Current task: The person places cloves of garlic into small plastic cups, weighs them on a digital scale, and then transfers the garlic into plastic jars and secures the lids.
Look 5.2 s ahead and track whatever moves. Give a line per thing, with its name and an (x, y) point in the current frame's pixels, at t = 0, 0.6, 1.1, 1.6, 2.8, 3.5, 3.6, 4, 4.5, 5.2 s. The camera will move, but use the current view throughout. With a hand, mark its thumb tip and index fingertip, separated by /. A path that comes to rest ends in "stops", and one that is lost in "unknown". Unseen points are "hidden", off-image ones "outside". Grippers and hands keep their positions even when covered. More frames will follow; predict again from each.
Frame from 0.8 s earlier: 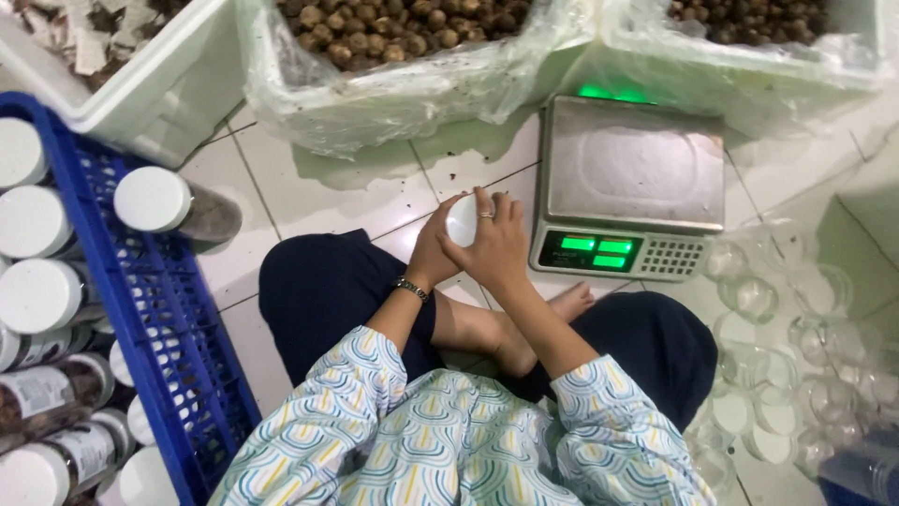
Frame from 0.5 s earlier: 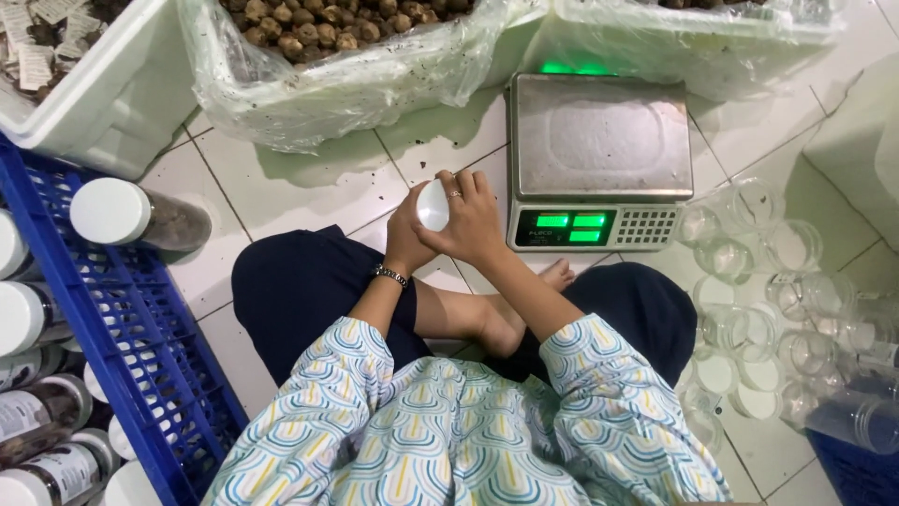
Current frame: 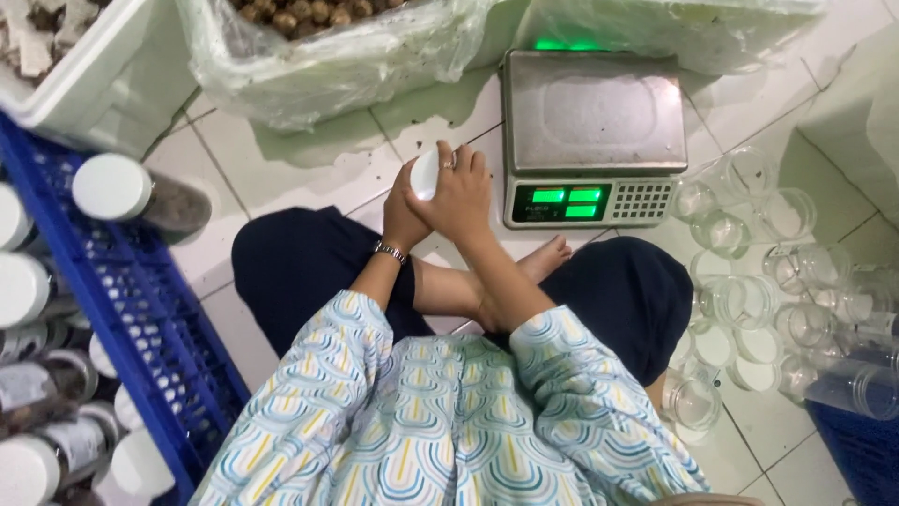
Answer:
filled plastic jar with white lid: (428, 180) (137, 195) (137, 287) (160, 272) stops
clear open plastic jar: hidden hidden hidden (722, 190) (455, 212) (404, 148) (403, 147) (404, 146) (407, 152) (413, 150)
left hand: (448, 206)/(422, 161) (214, 182)/(119, 205) (179, 266)/(98, 323) (211, 222)/(150, 237) (468, 263)/(464, 179) (444, 188)/(405, 131) (444, 186)/(405, 129) (447, 186)/(408, 128) (450, 191)/(409, 130) (455, 194)/(419, 131)
right hand: (400, 193)/(442, 146) (470, 223)/(473, 206) (601, 215)/(609, 205) (707, 213)/(702, 203) outside (395, 39)/outside (397, 38)/outside (416, 41)/(424, 6) (432, 45)/(421, 9) (430, 55)/(423, 13)

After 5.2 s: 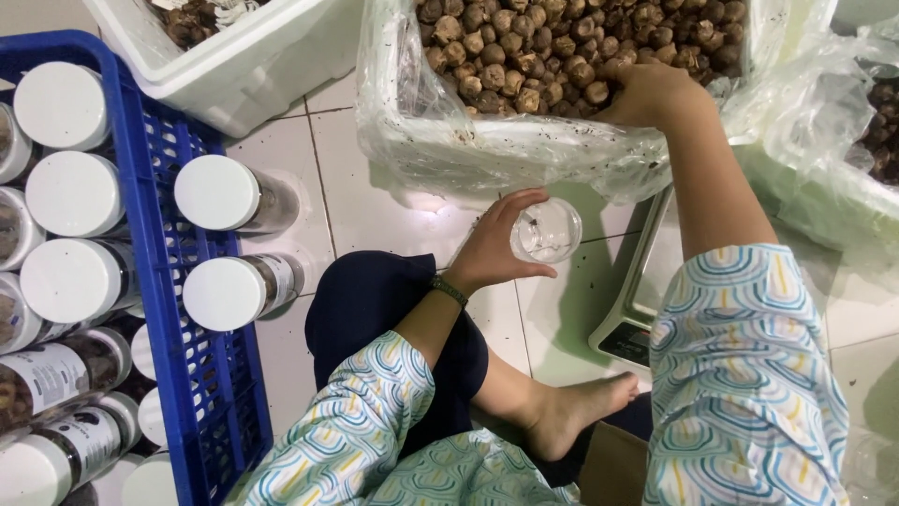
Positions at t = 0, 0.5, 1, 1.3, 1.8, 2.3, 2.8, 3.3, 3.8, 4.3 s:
clear open plastic jar: (542, 233) (537, 219) (537, 219) (537, 219) (526, 218) (531, 222) (540, 228) stops
handful of brown garlic cloves: hidden (613, 84) (629, 54) (647, 64) (528, 226) (539, 218) (531, 224) (535, 234) stops
left hand: (554, 277)/(543, 196) (513, 156)/(523, 153) (477, 179)/(517, 153) (492, 216)/(510, 172) (532, 246)/(523, 183) (539, 254)/(526, 183) (545, 270)/(532, 191) (548, 276)/(537, 199) stops
right hand: (589, 120)/(597, 66) (589, 108)/(600, 65) (628, 66)/(615, 49) (642, 56)/(649, 27) (522, 212)/(516, 202) (541, 226)/(533, 216) (572, 45)/(572, 36) (489, 25)/outside (498, 30)/outside (509, 30)/outside

